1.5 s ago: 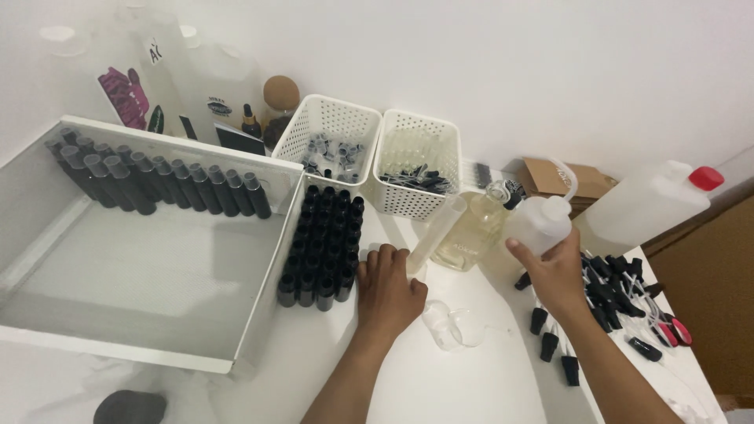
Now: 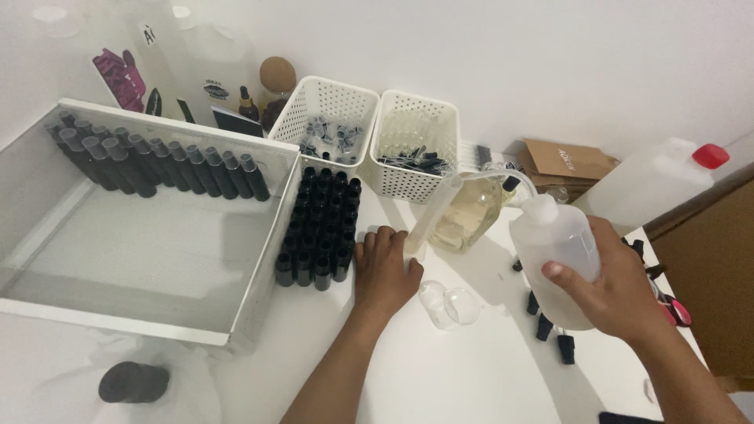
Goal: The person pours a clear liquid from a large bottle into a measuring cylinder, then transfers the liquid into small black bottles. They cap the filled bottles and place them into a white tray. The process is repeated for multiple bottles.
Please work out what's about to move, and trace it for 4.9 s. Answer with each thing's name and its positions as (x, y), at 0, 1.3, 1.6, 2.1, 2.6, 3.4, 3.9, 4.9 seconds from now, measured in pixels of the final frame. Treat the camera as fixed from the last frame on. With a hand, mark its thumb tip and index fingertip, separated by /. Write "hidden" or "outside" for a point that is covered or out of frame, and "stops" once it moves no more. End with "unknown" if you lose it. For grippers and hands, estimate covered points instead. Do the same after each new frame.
translucent squeeze wash bottle: (558, 261) (566, 258) (565, 257) (562, 252) (536, 212) (519, 191) stops
clear plastic measuring cylinder: (431, 217) (431, 217) (431, 217) (431, 217) (431, 217) (431, 217) (439, 203) (497, 222)
small glass beaker: (458, 307) (458, 307) (458, 307) (458, 307) (458, 307) (447, 273) (409, 243) (422, 250)
left hand: (413, 263)/(405, 236) (413, 263)/(405, 237) (413, 263)/(405, 236) (412, 263)/(406, 236) (399, 256)/(403, 229) (439, 306)/(426, 245) (425, 256)/(395, 227) (437, 264)/(415, 236)
right hand: (552, 267)/(572, 221) (562, 263)/(583, 219) (561, 263)/(582, 218) (562, 264)/(586, 214) (525, 218)/(555, 199) (447, 286)/(458, 247) (428, 206)/(461, 170) (509, 230)/(490, 221)

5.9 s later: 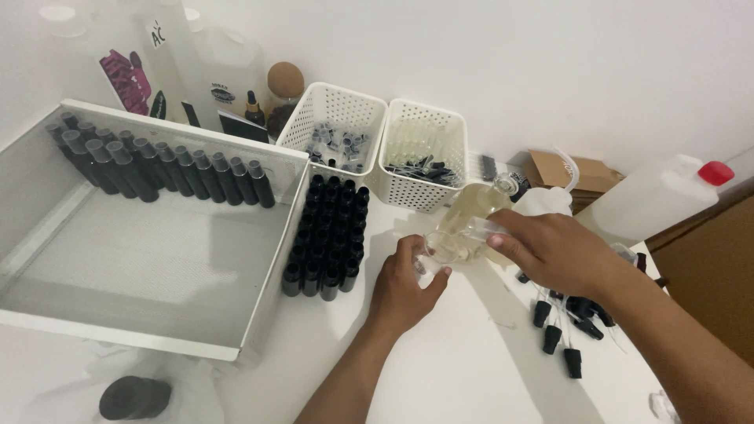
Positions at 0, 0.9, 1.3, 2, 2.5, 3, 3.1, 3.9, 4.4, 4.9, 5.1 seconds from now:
clear plastic measuring cylinder: (488, 231) (490, 227) (491, 227) (492, 226) (491, 225) (490, 227) (490, 227) (489, 227) (467, 241) (482, 231) (592, 230)
right hand: (497, 232)/(491, 237) (500, 227)/(494, 230) (499, 236)/(496, 231) (500, 235)/(492, 229) (500, 235)/(495, 228) (498, 237)/(493, 230) (498, 237)/(491, 227) (496, 236)/(497, 231) (471, 249)/(473, 235) (490, 230)/(490, 247) (638, 173)/(580, 207)

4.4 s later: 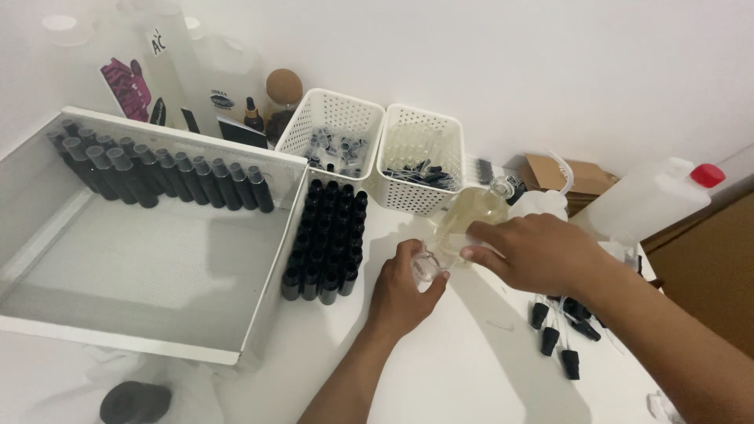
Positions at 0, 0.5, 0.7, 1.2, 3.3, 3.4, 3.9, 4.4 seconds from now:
clear plastic measuring cylinder: (465, 244) (481, 234) (590, 232) (641, 235) (469, 182) (471, 178) (482, 178) (466, 172)
small glass beaker: (425, 266) (421, 262) (427, 257) (429, 268) (452, 274) stops
crumpled white tissue: (660, 408) (660, 408) (660, 408) hidden (602, 365) (529, 329) (467, 276) (470, 272)
left hand: (445, 279)/(420, 249) (441, 274)/(415, 244) (438, 275)/(415, 249) (435, 287)/(406, 244) (490, 211)/(474, 183) (498, 211)/(477, 182) (502, 222)/(483, 186) (486, 216)/(470, 179)
right hand: (469, 252)/(471, 238) (488, 233)/(488, 250) (630, 176)/(575, 210) (717, 202)/(656, 218) (618, 365)/(615, 342) (542, 331)/(540, 299) (461, 266)/(463, 233) (481, 274)/(464, 258)

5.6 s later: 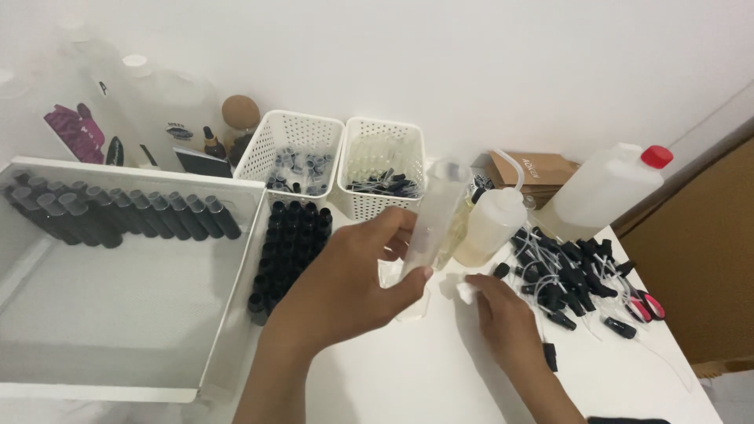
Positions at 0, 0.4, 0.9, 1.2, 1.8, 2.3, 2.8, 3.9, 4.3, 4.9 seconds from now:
clear plastic measuring cylinder: (429, 233) (430, 231) (471, 253) (459, 319) (430, 343) stops
small glass beaker: (392, 274) (392, 274) (392, 274) (392, 274) (392, 274) (389, 288) (334, 305) (385, 276) (394, 274) (367, 258)
crumpled white tissue: (467, 291) (449, 317) (437, 403) (500, 411) outside (481, 381) (352, 245) (399, 293) (411, 289) hidden
left hand: (426, 273)/(425, 241) (429, 272)/(422, 235) (463, 299)/(455, 271) (453, 344)/(445, 325) (389, 341)/(407, 300) (395, 302)/(382, 267) (356, 323)/(334, 278) (397, 287)/(384, 250) (405, 286)/(392, 250) (380, 273)/(364, 235)
right hand: (482, 298)/(472, 280) (464, 338)/(451, 304) (426, 405)/(411, 384) (478, 409)/(463, 381) outside/(454, 393) (488, 382)/(472, 363) (386, 262)/(375, 247) (396, 290)/(382, 276) (403, 289)/(391, 282) (387, 288)/(376, 287)

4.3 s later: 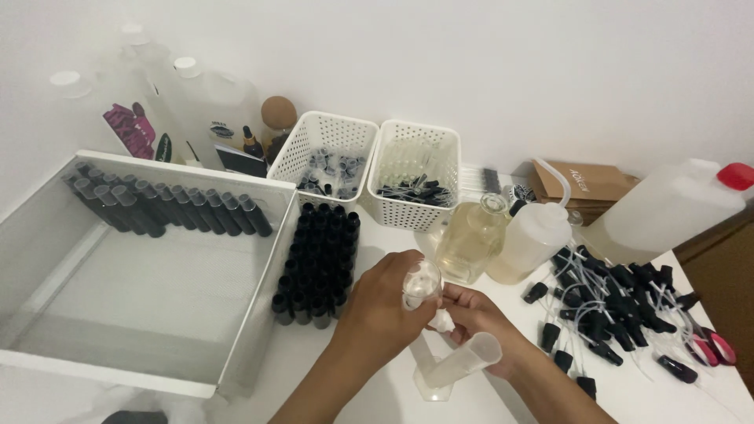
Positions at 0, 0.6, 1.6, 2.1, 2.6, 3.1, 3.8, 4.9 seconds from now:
clear plastic measuring cylinder: (457, 364) (457, 364) (457, 364) (457, 364) (457, 364) (457, 364) (430, 218) (418, 228)
small glass beaker: (421, 287) (393, 268) (410, 293) (414, 309) (414, 313) stops
crumpled white tissue: (436, 311) hidden hidden outside outside stops
left hand: (432, 300)/(421, 260) (407, 284)/(393, 243) (420, 310)/(410, 265) (420, 325)/(414, 285) (421, 329)/(413, 287) (401, 373)/(399, 318) (406, 363)/(382, 314) (492, 378)/(505, 367)
right hand: (430, 301)/(418, 292) (413, 297)/(403, 295) outside/(522, 409) outside/(629, 409) outside (489, 400)/(493, 347) (416, 229)/(439, 217) (490, 392)/(452, 346)

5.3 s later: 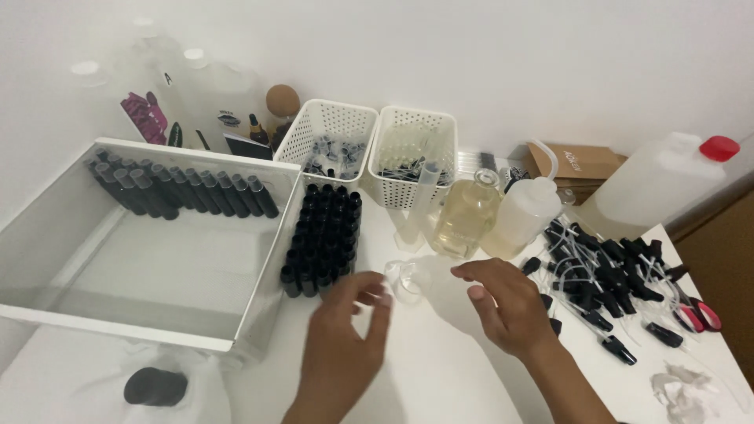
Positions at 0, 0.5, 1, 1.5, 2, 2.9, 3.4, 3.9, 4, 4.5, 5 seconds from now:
small glass beaker: (411, 283) (411, 285) (412, 285) (448, 273) (468, 271) (476, 258) (482, 247) (471, 231) (465, 230) (445, 227) (439, 226)
small black bottle: (325, 284) (335, 289) (347, 295) (359, 301) (401, 245) (406, 251) (415, 253) (413, 246) stops
left hand: (387, 301)/(389, 284) (344, 282)/(340, 264) (327, 288)/(324, 280) (364, 311)/(360, 303) (406, 253)/(404, 230) (411, 261)/(400, 236) (413, 263)/(412, 238) (410, 257)/(407, 230) stops
right hand: (477, 289)/(458, 274) (402, 308)/(421, 263) (404, 305)/(419, 271) (437, 290)/(448, 254) (464, 272)/(477, 234) (465, 275)/(487, 238) (475, 266)/(503, 233) (463, 244)/(483, 203) (459, 243)/(478, 201) (448, 237)/(459, 199) (447, 234)/(445, 199)

